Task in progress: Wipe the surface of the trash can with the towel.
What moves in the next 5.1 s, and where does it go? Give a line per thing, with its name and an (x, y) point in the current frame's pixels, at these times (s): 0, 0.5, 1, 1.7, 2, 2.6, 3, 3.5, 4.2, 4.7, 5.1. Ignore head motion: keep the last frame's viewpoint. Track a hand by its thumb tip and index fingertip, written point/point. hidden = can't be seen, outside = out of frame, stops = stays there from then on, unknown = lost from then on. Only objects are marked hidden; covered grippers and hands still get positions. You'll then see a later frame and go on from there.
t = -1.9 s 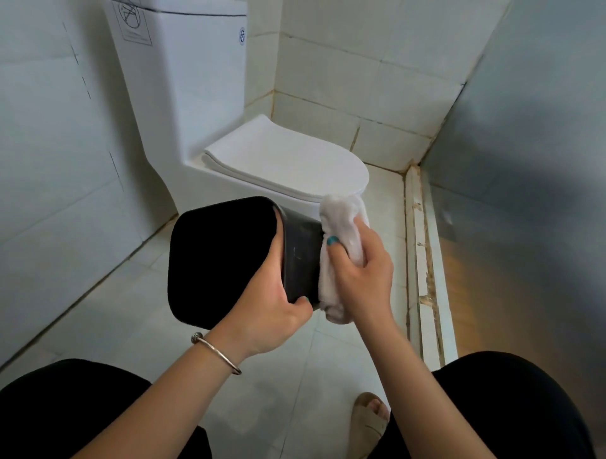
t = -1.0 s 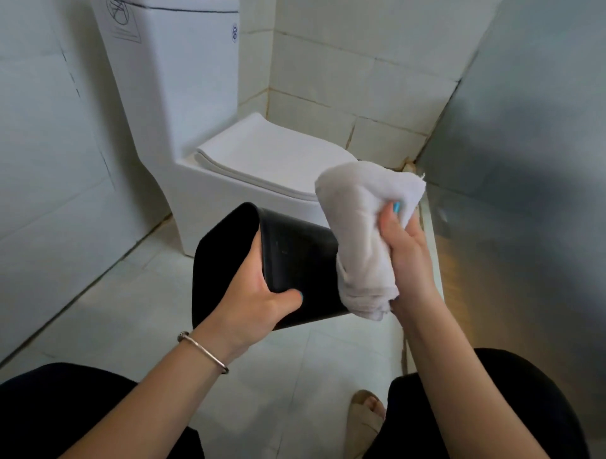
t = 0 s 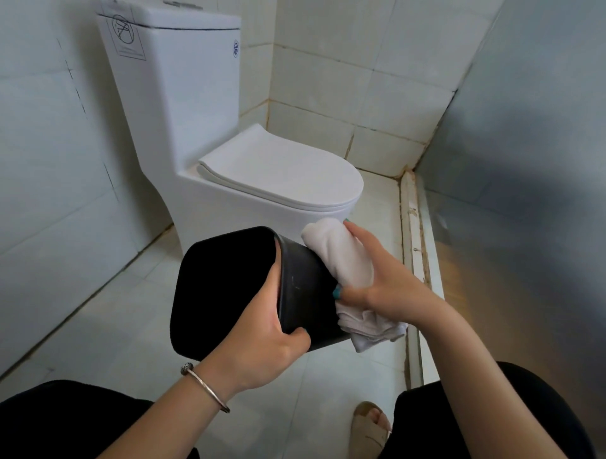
black plastic trash can: (258, 292) (255, 278) (254, 281) (264, 274) (251, 269) (254, 267) (254, 277) (251, 288) (259, 282) (253, 269) (271, 264)
small white towel: (352, 281) (344, 285) (334, 280) (315, 301) (314, 302) (327, 277) (330, 265) (328, 277) (363, 276) (355, 272) (370, 276)
left hand: (311, 328)/(296, 244) (305, 313)/(307, 239) (308, 316)/(309, 237) (299, 307)/(279, 228) (292, 303)/(280, 224) (315, 305)/(299, 222) (312, 310)/(299, 233) (322, 327)/(315, 241) (308, 325)/(299, 241) (298, 311)/(292, 229) (283, 303)/(298, 234)
right hand: (333, 290)/(344, 219) (317, 269)/(338, 221) (321, 253)/(323, 213) (297, 292)/(288, 257) (300, 286)/(295, 252) (321, 245)/(328, 211) (317, 233)/(330, 194) (322, 254)/(327, 210) (354, 248)/(360, 219) (351, 253)/(366, 220) (363, 258)/(383, 222)

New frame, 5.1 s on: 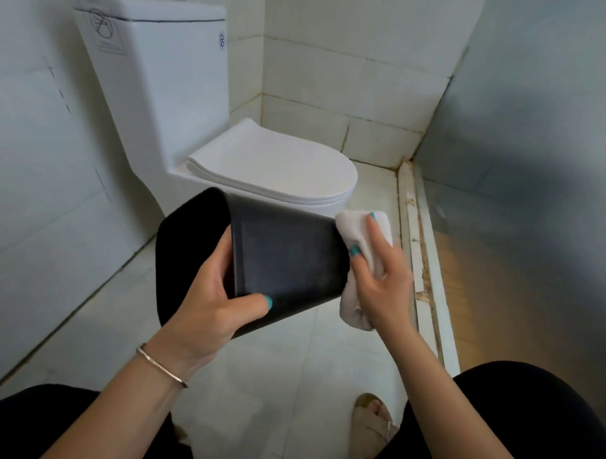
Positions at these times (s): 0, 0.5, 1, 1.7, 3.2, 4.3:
black plastic trash can: (254, 259) (256, 275) (239, 277) (227, 273) (282, 274) (230, 242)
small white towel: (362, 268) (345, 277) (306, 274) (304, 277) (385, 270) (318, 260)
left hand: (269, 298)/(280, 227) (292, 319)/(307, 247) (289, 312)/(304, 239) (267, 324)/(285, 243) (256, 275)/(249, 249) (285, 327)/(289, 314)
right hand: (354, 250)/(373, 212) (333, 264)/(346, 219) (294, 262)/(295, 213) (298, 261)/(294, 223) (388, 245)/(393, 216) (307, 234)/(300, 202)

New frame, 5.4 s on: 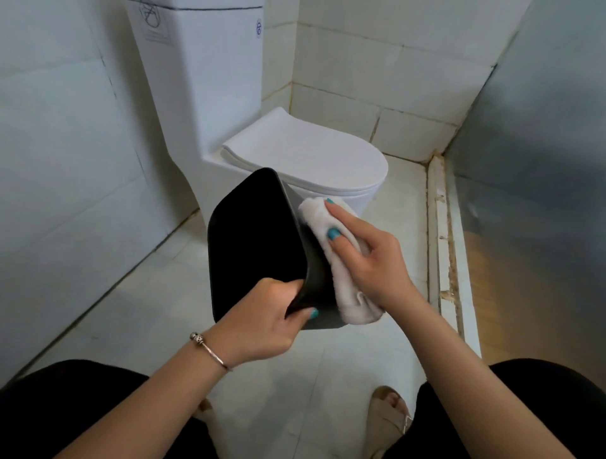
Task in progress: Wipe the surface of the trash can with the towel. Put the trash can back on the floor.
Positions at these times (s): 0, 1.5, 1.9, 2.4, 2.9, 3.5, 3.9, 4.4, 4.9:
black plastic trash can: (273, 254) (300, 243) (307, 228) (301, 236) (285, 267) (261, 271) (261, 275) stops
small white towel: (344, 260) (412, 278) (408, 273) (385, 289) (378, 279) (333, 264) (332, 263) (322, 269) (324, 279)
left hand: (318, 309)/(309, 304) (321, 286)/(299, 204) (266, 254)/(275, 216) (263, 200)/(266, 197) (265, 234)/(273, 230) (253, 251)/(259, 246) (250, 264)/(256, 257) (253, 268)/(258, 262) (261, 287)/(261, 276)
right hand: (332, 239)/(324, 206) (417, 251)/(404, 260) (419, 245)/(409, 240) (395, 261)/(401, 240) (386, 254)/(393, 228) (320, 247)/(317, 224) (321, 243)/(321, 223) (309, 249)/(311, 230) (312, 259)/(313, 240)

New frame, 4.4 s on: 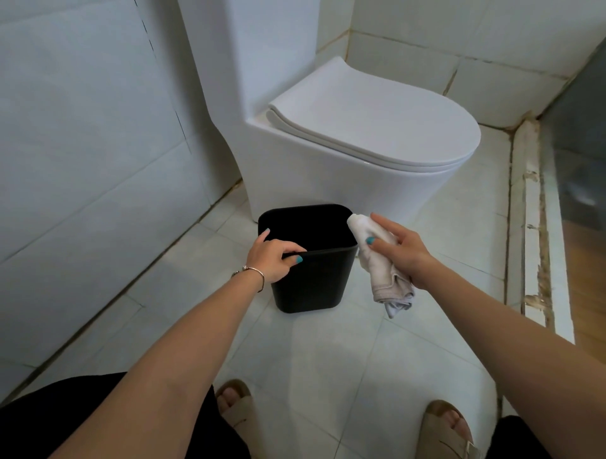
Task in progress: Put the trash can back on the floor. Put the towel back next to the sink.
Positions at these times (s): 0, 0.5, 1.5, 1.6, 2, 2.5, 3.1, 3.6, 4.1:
small white towel: (383, 264) (385, 278) (416, 212) (416, 182) (407, 80) outside hidden hidden hidden
left hand: (299, 254)/(304, 247) (307, 277)/(308, 264) (399, 161)/(398, 177) (411, 139)/(401, 147) (407, 33)/(394, 48) outside unknown
right hand: (369, 239)/(371, 214) (371, 251)/(374, 227) (399, 182)/(452, 126) (398, 154)/(464, 91) (396, 53)/outside outside unknown

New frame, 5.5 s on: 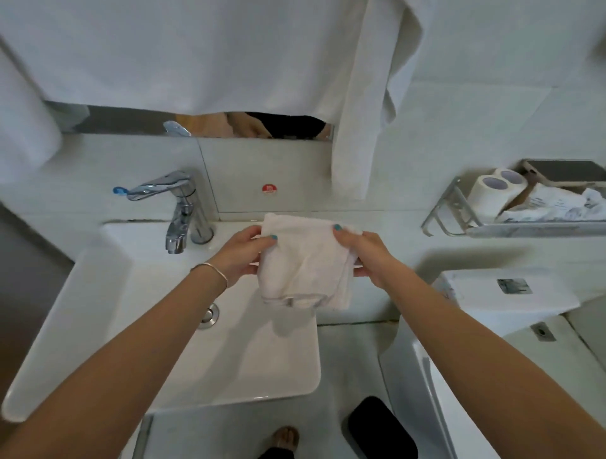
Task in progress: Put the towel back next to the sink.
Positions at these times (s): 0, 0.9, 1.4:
small white towel: (306, 261) (303, 280) (306, 285)
left hand: (276, 239)/(278, 234) (274, 257)/(272, 260) (289, 273)/(282, 273)
right hand: (333, 231)/(336, 241) (327, 243)/(329, 254) (320, 251)/(326, 261)

